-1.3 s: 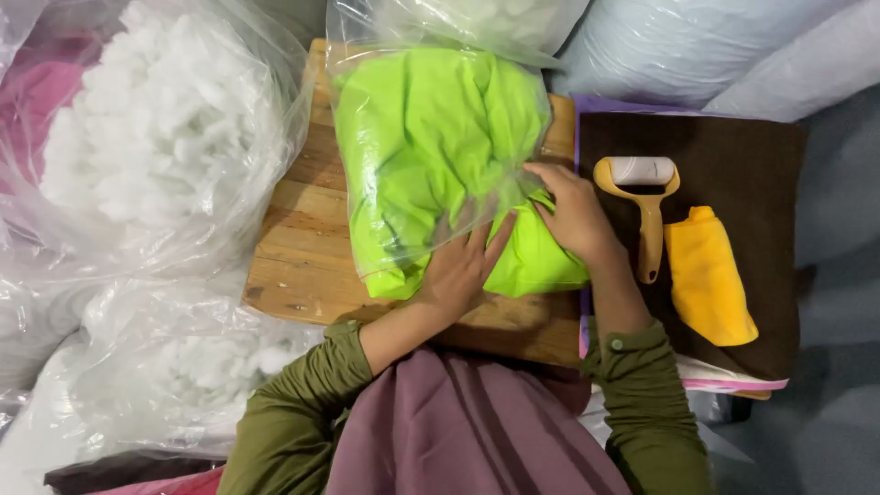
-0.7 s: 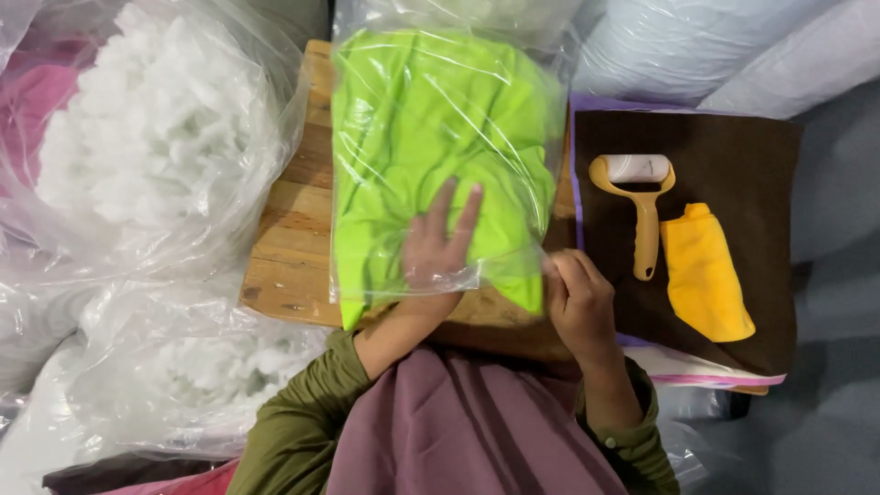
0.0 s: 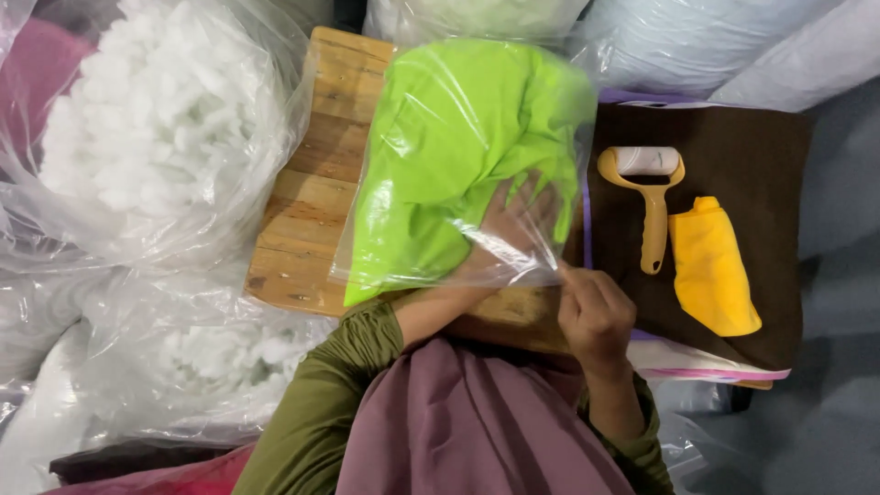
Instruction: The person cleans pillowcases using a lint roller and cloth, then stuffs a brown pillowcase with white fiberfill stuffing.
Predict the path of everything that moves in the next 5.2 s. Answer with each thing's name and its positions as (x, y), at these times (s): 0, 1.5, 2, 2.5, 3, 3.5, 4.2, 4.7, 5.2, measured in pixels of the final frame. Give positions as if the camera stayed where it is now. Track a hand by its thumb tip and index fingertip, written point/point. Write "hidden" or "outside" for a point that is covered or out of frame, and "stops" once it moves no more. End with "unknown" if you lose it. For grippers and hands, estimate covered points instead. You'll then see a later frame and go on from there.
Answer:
lime green pillow: (461, 162) (484, 130) (458, 174) (472, 178) (473, 181) (486, 182) (473, 178) (474, 183) (481, 178)
clear plastic pillow bag: (467, 162) (480, 155) (461, 187) (473, 186) (474, 188) (486, 189) (474, 183) (474, 188) (482, 183)
left hand: (553, 223)/(561, 201) (408, 289)/(425, 247) (413, 362)/(443, 259) (484, 215)/(477, 153) (481, 217)/(476, 152) (526, 193)/(527, 120) (518, 156)/(511, 88) (487, 158)/(485, 101) (490, 162)/(485, 104)
right hand: (569, 268)/(559, 268) (451, 164)/(408, 123) (406, 302)/(389, 249) (448, 233)/(475, 167) (470, 243)/(507, 185) (480, 291)/(507, 243) (563, 221)/(563, 174) (495, 140)/(515, 103) (499, 145)/(519, 107)

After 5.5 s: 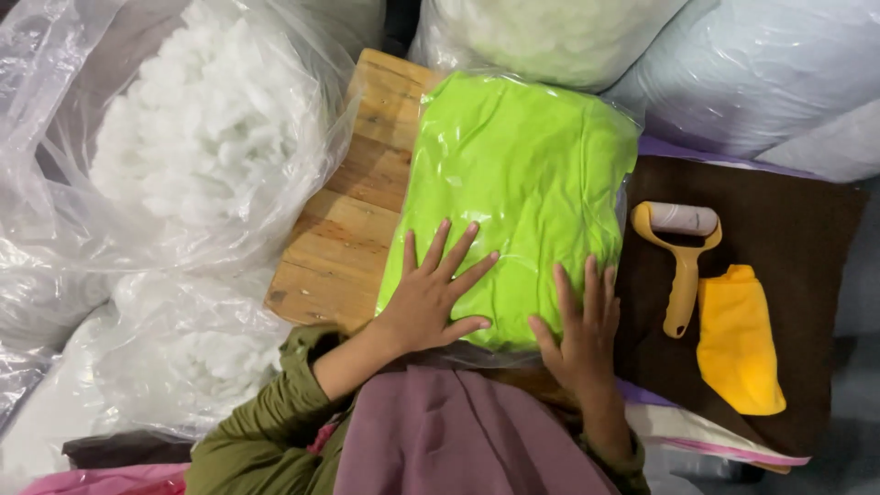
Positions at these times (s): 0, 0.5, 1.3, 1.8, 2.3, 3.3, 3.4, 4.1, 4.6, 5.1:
lime green pillow: (512, 209) (505, 198) (508, 205) (503, 210) (513, 190) (496, 207) (493, 205) (504, 209) stops
clear plastic pillow bag: (512, 214) (505, 204) (507, 213) (503, 216) (513, 197) (496, 213) (493, 211) (503, 215) stops
yellow cloth: (738, 340) (738, 340) (738, 329) (679, 299) (504, 246) (552, 165) (572, 157) (488, 179) (536, 142) (519, 158)
left hand: (491, 326)/(499, 255) (538, 327)/(586, 309) (499, 332)/(492, 253) (483, 302)/(447, 215) (485, 321)/(465, 227) (480, 329)/(461, 235) (479, 329)/(460, 235) (498, 267)/(480, 190) (496, 264)/(474, 197) (491, 273)/(465, 201)
right hand: (531, 319)/(556, 266) (590, 346)/(599, 335) (747, 330)/(795, 316) (688, 305)/(734, 261) (498, 230)/(482, 203) (556, 159)/(547, 133) (582, 150)/(574, 123) (496, 180)/(484, 144) (546, 118)/(583, 36) (527, 153)/(516, 122)

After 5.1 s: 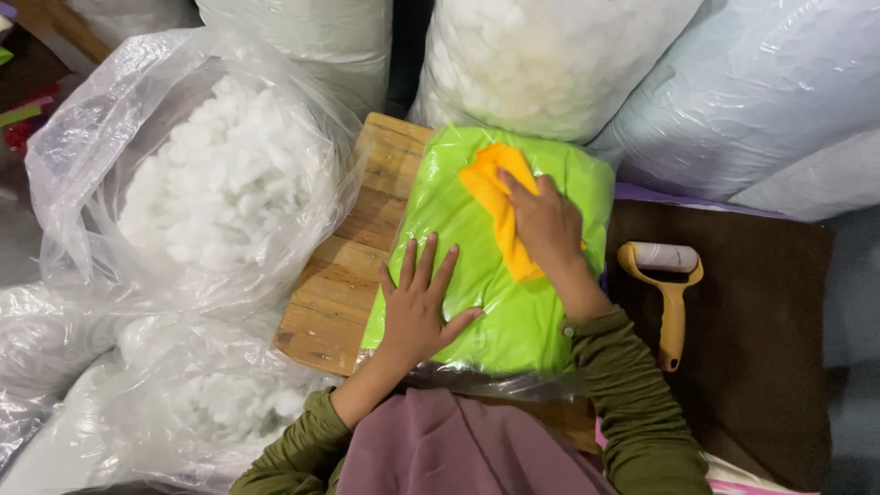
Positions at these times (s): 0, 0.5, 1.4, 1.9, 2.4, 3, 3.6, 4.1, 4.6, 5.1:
lime green pillow: (492, 250) (501, 251) (492, 243) (493, 246) (507, 244) (513, 240) (498, 253) stops
clear plastic pillow bag: (492, 256) (501, 257) (492, 249) (493, 251) (506, 251) (512, 246) (498, 259) stops
yellow cloth: (505, 206) (463, 227) (476, 237) (536, 242) (532, 281) (606, 263) (557, 284) (571, 260) (457, 215) (502, 262)
left hand: (484, 311)/(456, 246) (488, 292)/(458, 229) (482, 295)/(452, 233) (480, 301)/(442, 235) (474, 247)/(446, 183) (420, 316)/(400, 288) (417, 316)/(392, 285) (403, 325)/(388, 277) (432, 298)/(406, 256) (431, 320)/(382, 271)
right hand: (512, 202)/(500, 176) (472, 226)/(446, 204) (489, 231)/(469, 208) (554, 233)/(539, 199) (546, 273)/(534, 245) (615, 260)/(620, 240) (571, 278)/(561, 249) (582, 255)/(576, 236) (470, 207)/(447, 190) (514, 254)/(499, 223)

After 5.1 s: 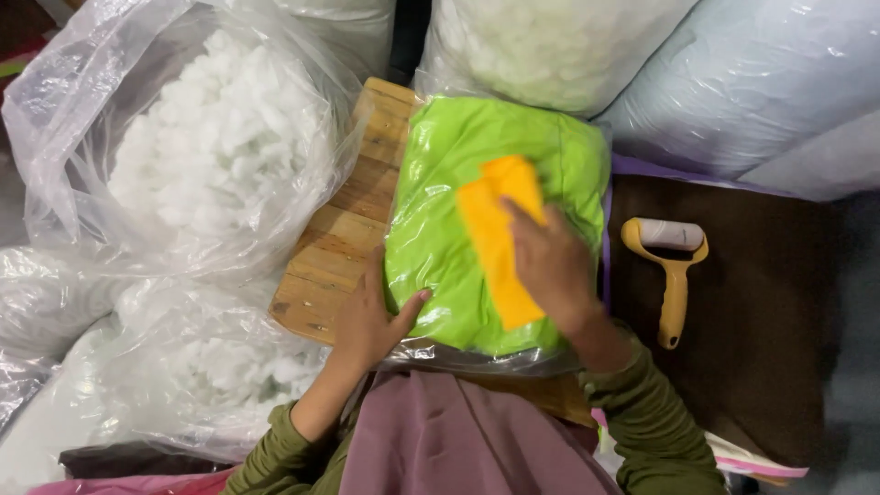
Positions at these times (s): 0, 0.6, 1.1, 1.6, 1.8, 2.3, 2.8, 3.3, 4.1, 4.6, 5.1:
lime green pillow: (495, 227) (438, 226) (550, 250) (545, 261) (509, 252) (499, 240) (507, 247) (511, 243) (503, 243) (420, 272) outside
clear plastic pillow bag: (495, 232) (438, 237) (550, 255) (545, 266) (509, 259) (500, 246) (507, 252) (511, 248) (504, 249) (420, 272) outside
yellow cloth: (503, 239) (595, 271) (628, 282) (673, 297) (519, 257) (485, 191) (595, 236) (560, 266) (640, 298) (630, 275) (630, 275)
left hand: (428, 297)/(378, 246) (372, 283)/(356, 218) (571, 427)/(620, 321) (469, 262)/(436, 207) (459, 253)/(432, 185) (448, 261)/(423, 207) (442, 252)/(411, 204) (466, 262)/(451, 213) (455, 267)/(400, 208) (398, 332)/(357, 261) outside
right hand: (516, 231)/(501, 199) (605, 254)/(597, 231) (619, 300)/(605, 292) (684, 297)/(688, 258) (531, 261)/(516, 226) (494, 188)/(485, 165) (597, 227)/(600, 196) (569, 268)/(562, 238) (647, 306)/(657, 278) (541, 305)/(554, 259) (355, 403)/(354, 324)

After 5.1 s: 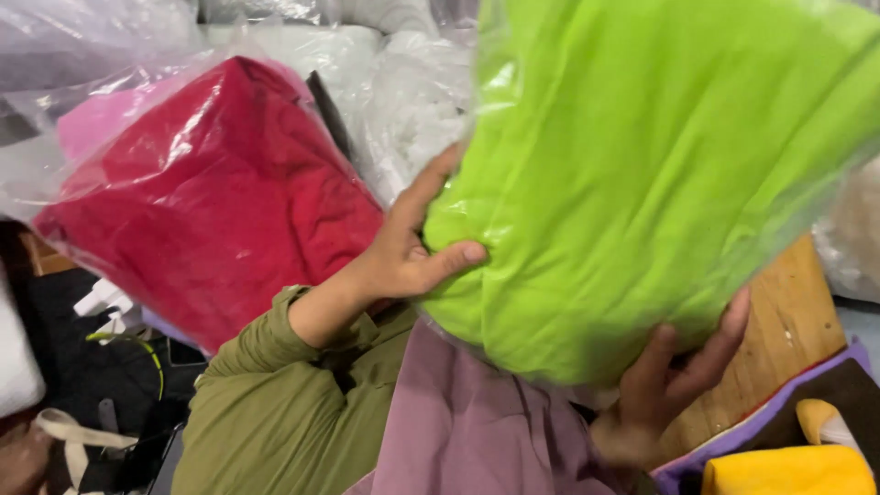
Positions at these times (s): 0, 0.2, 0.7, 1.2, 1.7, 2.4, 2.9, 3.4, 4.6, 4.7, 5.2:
lime green pillow: (626, 172) (328, 119) (157, 169) (279, 202) hidden hidden hidden hidden hidden hidden hidden
clear plastic pillow bag: (626, 176) (329, 126) (158, 176) (279, 202) hidden hidden hidden hidden hidden hidden hidden
yellow cloth: (784, 472) (784, 472) (784, 472) (784, 472) (784, 472) outside outside outside outside stops
yellow-handled lint roller: (829, 426) (829, 426) (829, 426) (829, 426) (829, 426) outside outside outside outside stops
brown pillowcase: (825, 412) (825, 412) (825, 412) (825, 412) (825, 412) outside outside (724, 358) (846, 373) (794, 359) (731, 292)
left hand: (484, 252)/(476, 144) (246, 217)/(181, 125) (176, 210)/(71, 195) (427, 321)/(459, 280) (801, 447)/(818, 435) (740, 470)/(719, 458) (821, 346)/(837, 358) (616, 267)/(657, 229) (715, 152)/(777, 147) (646, 202)/(706, 220) (691, 282)/(753, 256)
right hand: (668, 327)/(736, 288) (499, 212)/(549, 157) (291, 205)/(273, 162) (508, 343)/(501, 312) outside outside outside outside outside outside outside

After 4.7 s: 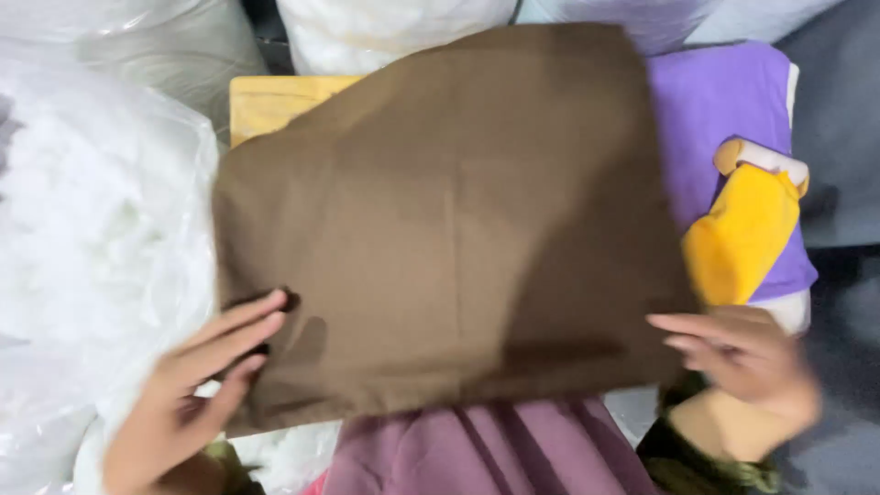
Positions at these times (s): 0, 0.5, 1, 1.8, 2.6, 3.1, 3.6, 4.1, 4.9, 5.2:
yellow cloth: (740, 234) (740, 234) (718, 223) (640, 236) stops
yellow-handled lint roller: (763, 162) (763, 162) (732, 161) (671, 158) (442, 217) (375, 110) (446, 237) (374, 164) (424, 117) (487, 194)
brown pillowcase: (454, 234) (399, 202) stops
left hand: (247, 377)/(276, 322) (379, 249)/(357, 192) (376, 278)/(359, 221) outside (508, 450)/(536, 430) (338, 162)/(325, 121) (363, 226)/(359, 188) (419, 360)/(424, 283) (375, 192)/(361, 141) (378, 195)/(365, 145)
right hand: (677, 342)/(666, 315) (822, 218)/(798, 225) (753, 221)/(762, 203) (691, 234)/(712, 176) (470, 244)/(465, 206) (397, 142)/(398, 108) (475, 256)/(471, 224) (409, 190)/(396, 157) (456, 136)/(451, 106) (528, 211)/(515, 187)

